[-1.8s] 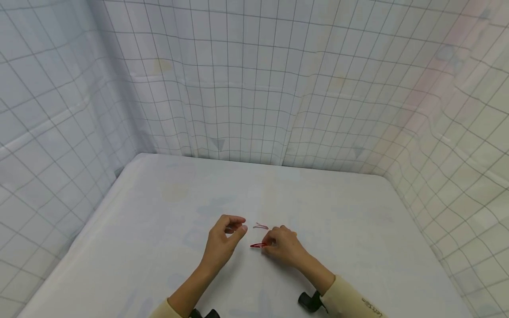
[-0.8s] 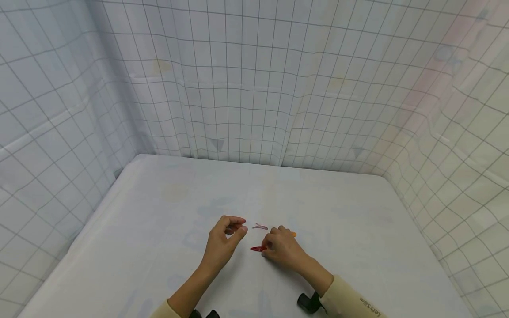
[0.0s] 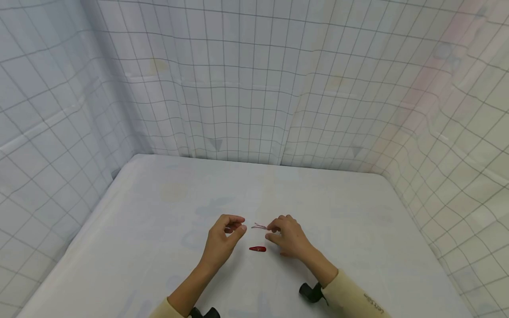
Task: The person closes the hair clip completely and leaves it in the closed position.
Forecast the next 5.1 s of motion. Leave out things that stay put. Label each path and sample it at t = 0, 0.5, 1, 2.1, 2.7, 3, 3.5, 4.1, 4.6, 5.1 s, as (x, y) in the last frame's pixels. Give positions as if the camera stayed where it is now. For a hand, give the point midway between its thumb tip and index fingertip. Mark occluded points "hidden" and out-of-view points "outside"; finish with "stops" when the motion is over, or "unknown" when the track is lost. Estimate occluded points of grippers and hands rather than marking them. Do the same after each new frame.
pink hair clip: (259, 226) (259, 226) (260, 227) (260, 224) (259, 216) (257, 218) (255, 219) stops
right hand: (258, 233) (258, 227) (256, 227) (256, 225) (256, 218) (254, 220) (250, 222) (245, 221) stops

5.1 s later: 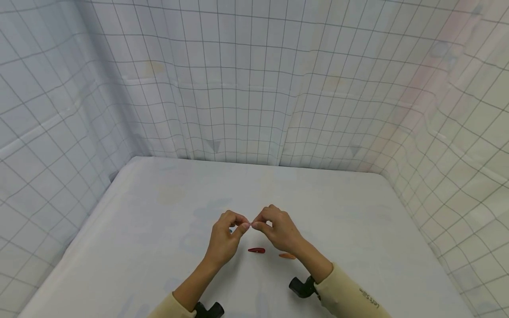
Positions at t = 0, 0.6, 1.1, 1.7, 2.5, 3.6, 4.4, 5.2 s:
pink hair clip: (251, 223) (252, 223) (254, 222) (253, 222) (257, 227) (257, 231) hidden (259, 232)
left hand: (241, 224) (240, 224) (240, 223) (239, 220) (231, 218) (232, 218) (218, 222) (202, 236)
right hand: (245, 227) (244, 225) (249, 221) (250, 221) (254, 227) (252, 230) (232, 239) (218, 251)

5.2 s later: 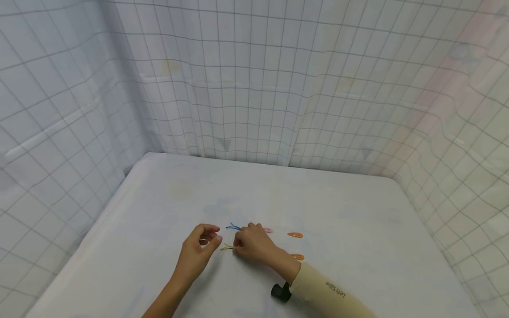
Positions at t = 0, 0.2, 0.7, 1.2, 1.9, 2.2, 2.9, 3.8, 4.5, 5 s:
yellow hair clip: (228, 247) (228, 247) (230, 243) (231, 233) stops
right hand: (227, 248) (227, 249) (229, 242) (230, 232) (227, 236) (222, 236) (219, 235) (218, 236) (224, 233) (223, 234)

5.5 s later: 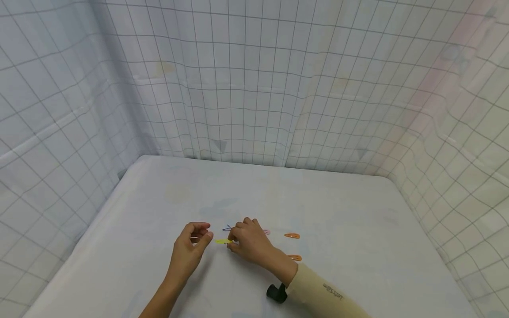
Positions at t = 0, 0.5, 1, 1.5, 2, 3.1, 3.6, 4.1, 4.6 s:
left hand: (203, 229) (204, 229) (205, 228) (208, 225) (207, 222) (208, 221) (215, 222) stops
right hand: (221, 243) (224, 243) (224, 246) (227, 235) (227, 230) (230, 227) (229, 222) (226, 221) (224, 222)

